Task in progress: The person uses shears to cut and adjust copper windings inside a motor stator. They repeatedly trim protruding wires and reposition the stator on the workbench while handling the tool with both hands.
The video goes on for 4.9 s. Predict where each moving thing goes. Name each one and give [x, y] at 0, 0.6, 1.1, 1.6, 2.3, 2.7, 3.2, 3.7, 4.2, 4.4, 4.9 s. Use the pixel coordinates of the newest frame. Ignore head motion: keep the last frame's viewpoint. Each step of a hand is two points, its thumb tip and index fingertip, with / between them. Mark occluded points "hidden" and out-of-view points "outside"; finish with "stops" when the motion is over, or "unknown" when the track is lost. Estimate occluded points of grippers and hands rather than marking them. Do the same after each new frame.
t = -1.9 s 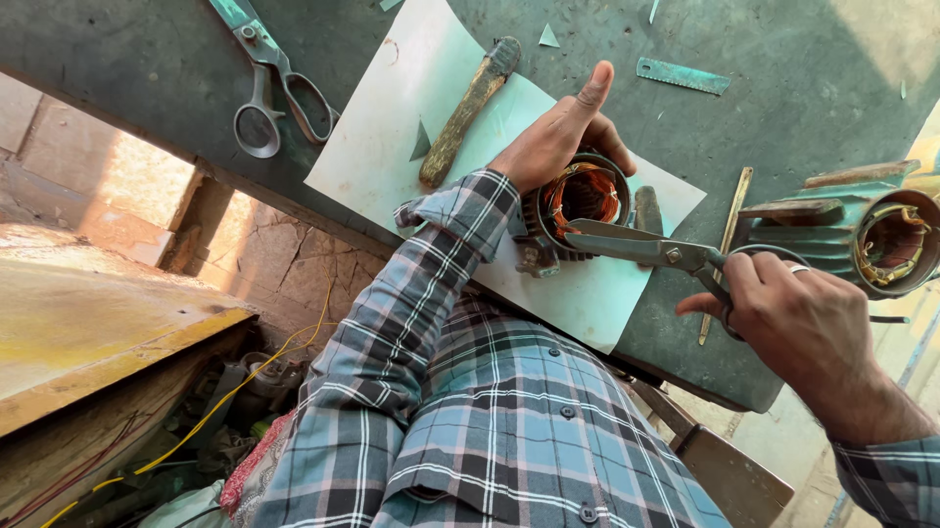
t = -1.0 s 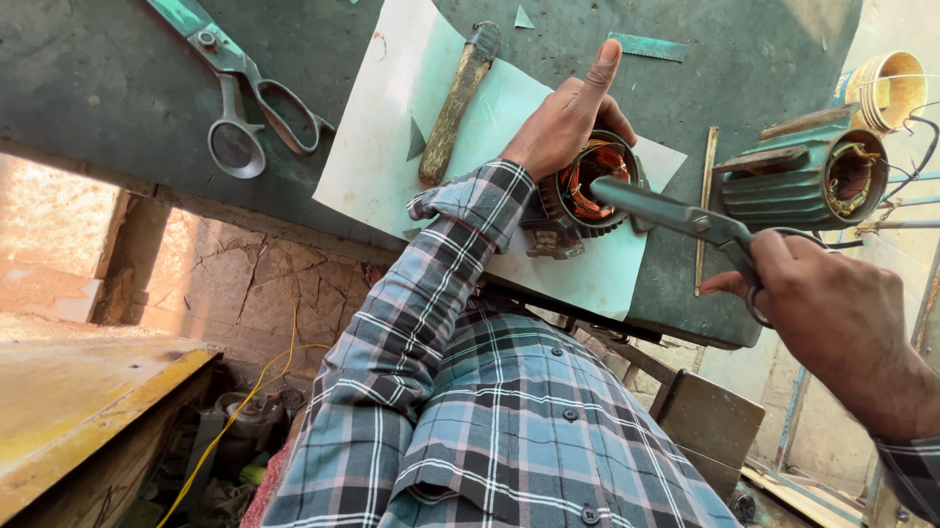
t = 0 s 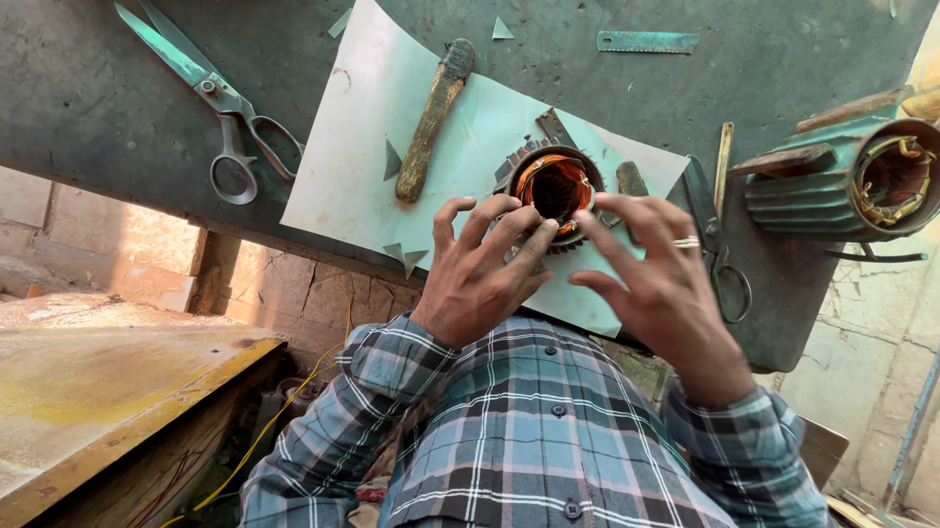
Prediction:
small motor stator with copper windings: [552, 191] [550, 183] [550, 178] [550, 181] [562, 180] [564, 177] [569, 172] [565, 173] [561, 169] [558, 162] [535, 161]
left hand: [545, 280]/[552, 224] [544, 271]/[541, 251] [544, 266]/[544, 228] [550, 276]/[534, 224] [563, 233]/[526, 145] [565, 233]/[525, 152] [582, 203]/[569, 193] [580, 203]/[571, 205] [577, 191]/[562, 193] [574, 189]/[558, 190] [551, 195]/[522, 138]
right hand: [583, 287]/[590, 228] [571, 243]/[559, 228] [569, 247]/[554, 227] [570, 253]/[592, 186] [574, 223]/[559, 139] [579, 215]/[566, 119] [591, 249]/[600, 185] [591, 254]/[595, 185] [585, 186]/[588, 167] [585, 179]/[588, 163] [573, 183]/[578, 155]

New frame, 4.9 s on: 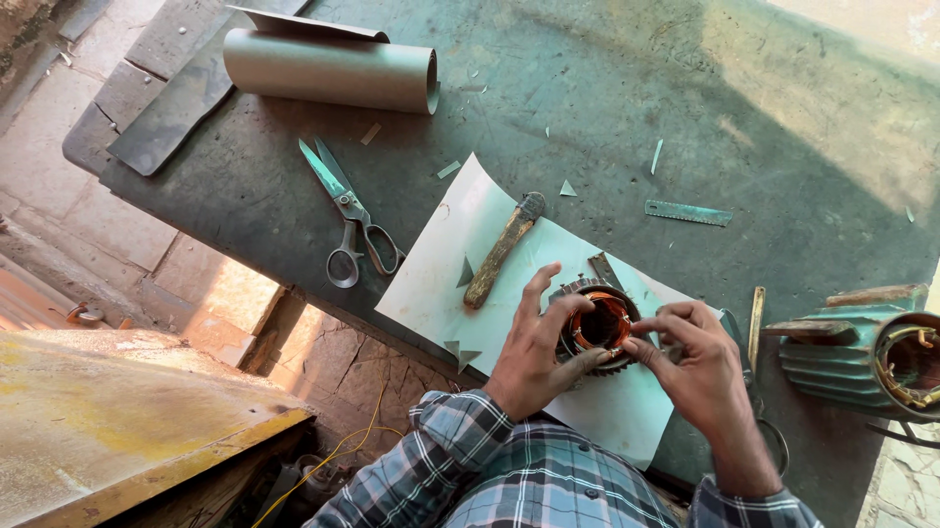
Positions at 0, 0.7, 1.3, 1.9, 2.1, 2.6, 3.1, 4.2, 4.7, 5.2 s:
small motor stator with copper windings: [595, 323] [612, 347] [619, 346] [603, 353] [602, 377] [597, 378] [599, 372] [591, 370] [597, 373] [587, 386]
left hand: [604, 358]/[586, 304] [613, 393]/[607, 283] [616, 399]/[600, 308] [599, 404]/[578, 295] [561, 389]/[545, 309] [570, 403]/[556, 310] [581, 422]/[601, 324] [579, 402]/[593, 322] [584, 403]/[599, 321] [555, 371]/[569, 326]
right hand: [627, 348]/[635, 323] [620, 390]/[636, 309] [619, 398]/[639, 302] [622, 422]/[645, 312] [632, 460]/[658, 361] [616, 444]/[647, 367] [620, 429]/[643, 353] [592, 426]/[631, 362] [592, 426]/[625, 349] [629, 410]/[658, 360]

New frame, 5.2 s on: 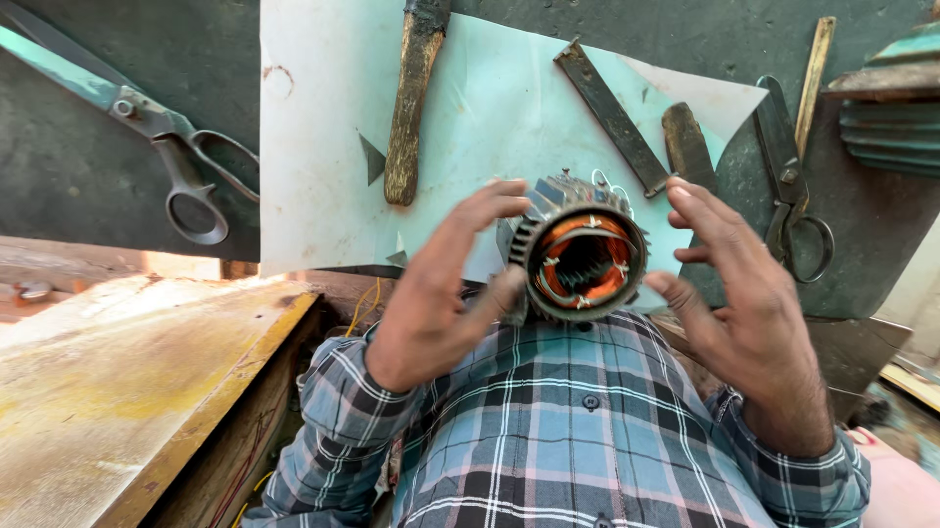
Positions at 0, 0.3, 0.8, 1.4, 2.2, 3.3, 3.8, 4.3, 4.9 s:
small motor stator with copper windings: [577, 252] [577, 252] [585, 255] [593, 263] [602, 270] [607, 259] [590, 251] stops
dark metal shears: [789, 179] [789, 179] [789, 179] [789, 179] [789, 179] [781, 327] [704, 338] [692, 337] [697, 331]
left hand: [524, 279]/[523, 203] [528, 307]/[520, 272] [589, 325]/[585, 306] [615, 302]/[589, 309] [553, 267]/[556, 238] [579, 315]/[532, 195] [582, 334]/[543, 217] [563, 331]/[544, 215] [564, 329]/[540, 211]
right hand: [643, 276]/[675, 187] [669, 297]/[682, 242] [689, 313]/[699, 265] [734, 309]/[761, 260] [784, 273]/[825, 260] [700, 385]/[764, 362] [657, 398]/[730, 420] [655, 399]/[716, 423] [699, 413]/[719, 406]

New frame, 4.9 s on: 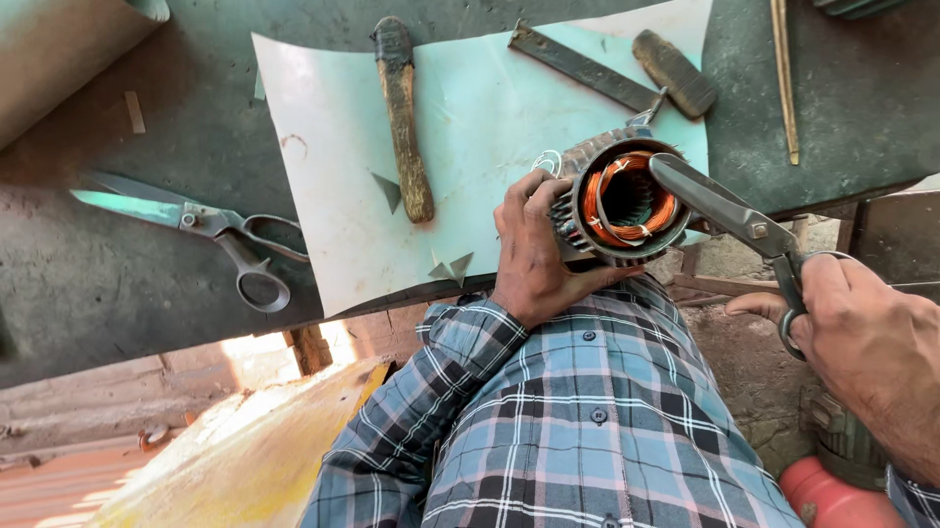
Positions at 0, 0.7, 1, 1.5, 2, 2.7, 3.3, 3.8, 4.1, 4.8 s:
small motor stator with copper windings: [623, 197] [625, 198] [629, 196] [634, 194] [637, 194] [670, 171] [690, 194] [692, 206] [645, 215] [649, 203]
dark metal shears: [758, 230] [763, 209] [767, 203] [803, 179] [812, 172] [850, 127] [820, 129] [784, 105] [795, 175] [792, 160]
left hand: [631, 279]/[565, 177] [631, 277]/[567, 180] [633, 278]/[567, 180] [637, 274]/[574, 176] [644, 271]/[576, 176] [664, 264]/[607, 153] [668, 219]/[614, 164] [671, 298]/[587, 236] [575, 136]/[614, 131] [607, 116]/[630, 141]
right hand: [799, 310]/[816, 294] [829, 293]/[839, 268] [829, 262]/[842, 257] [920, 254]/[910, 228] [925, 234]/[932, 220] [812, 204]/[870, 197] [782, 199]/[793, 173] [793, 211]/[737, 157] [773, 245]/[788, 195] [855, 200]/[933, 139]

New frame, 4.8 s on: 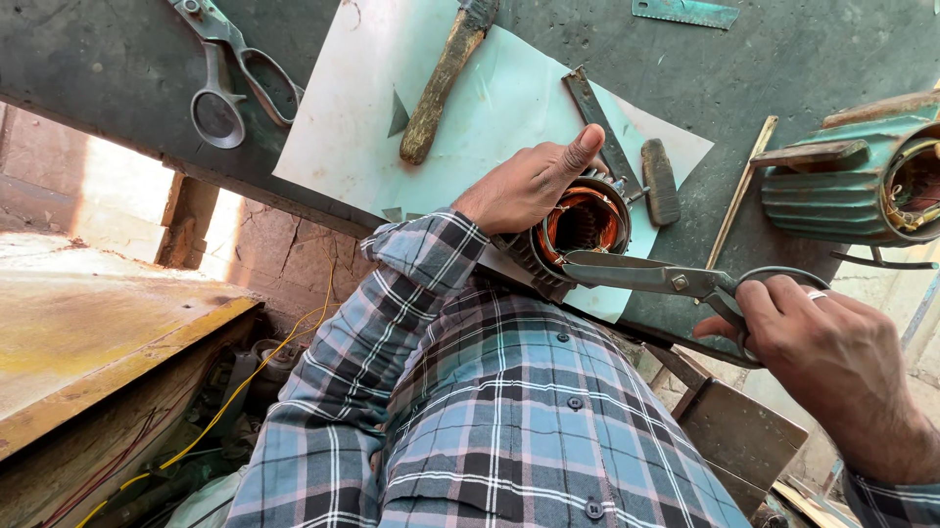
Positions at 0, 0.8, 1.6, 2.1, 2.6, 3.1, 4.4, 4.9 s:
small motor stator with copper windings: [576, 227] [583, 234] [591, 229] [587, 227] [585, 221] [580, 206] [584, 176] [597, 200]
dark metal shears: [681, 280] [717, 278] [723, 236] [717, 227] stops
left hand: [589, 136]/[588, 191] [595, 143]/[581, 195] [561, 293]/[580, 270] [556, 294]/[574, 265] [552, 291]/[566, 268] [557, 234]/[552, 139] [525, 243]/[532, 205] [533, 232]/[543, 224]
right hand: [704, 331]/[769, 315] [694, 346]/[754, 330] [691, 282]/[731, 273] [575, 304]/[585, 271] [580, 299]/[590, 276] [574, 271]/[632, 150] [595, 276]/[645, 209] [663, 276]/[699, 240]

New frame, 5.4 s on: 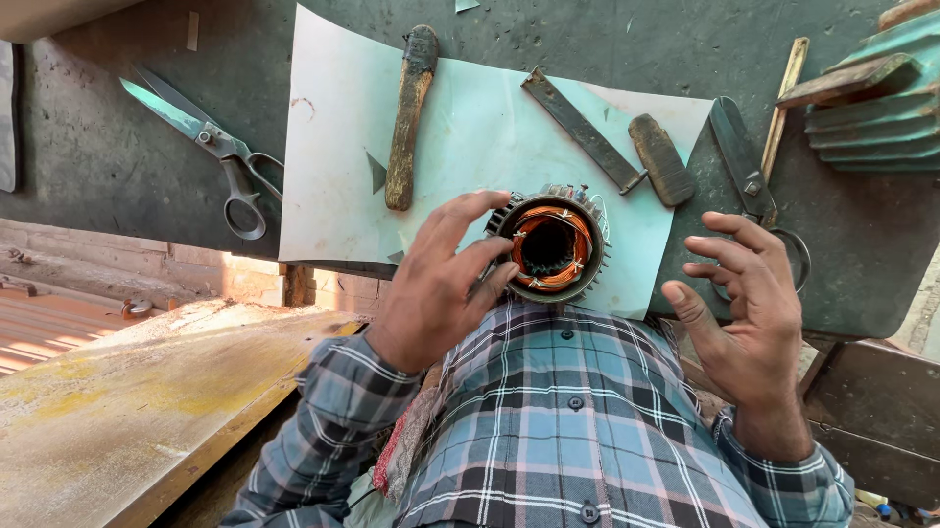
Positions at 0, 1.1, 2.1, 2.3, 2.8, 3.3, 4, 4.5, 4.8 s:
small motor stator with copper windings: [548, 245] [556, 241] [559, 242] [557, 241] [559, 245] [556, 242] [554, 231] [567, 256] [567, 256]
left hand: [511, 268]/[506, 246] [524, 263]/[507, 243] [552, 288]/[530, 268] [567, 292]/[554, 267] [564, 287]/[564, 254] [560, 289]/[547, 275] [504, 186]/[539, 150] [480, 285]/[489, 279] [465, 240]/[470, 228]
right hand: [668, 287]/[694, 242] [577, 328]/[586, 272] [578, 320]/[598, 280] [575, 320]/[605, 288] [577, 326]/[588, 296] [619, 309]/[626, 277] [650, 358]/[629, 260] [716, 187]/[712, 158] [725, 267]/[773, 250]

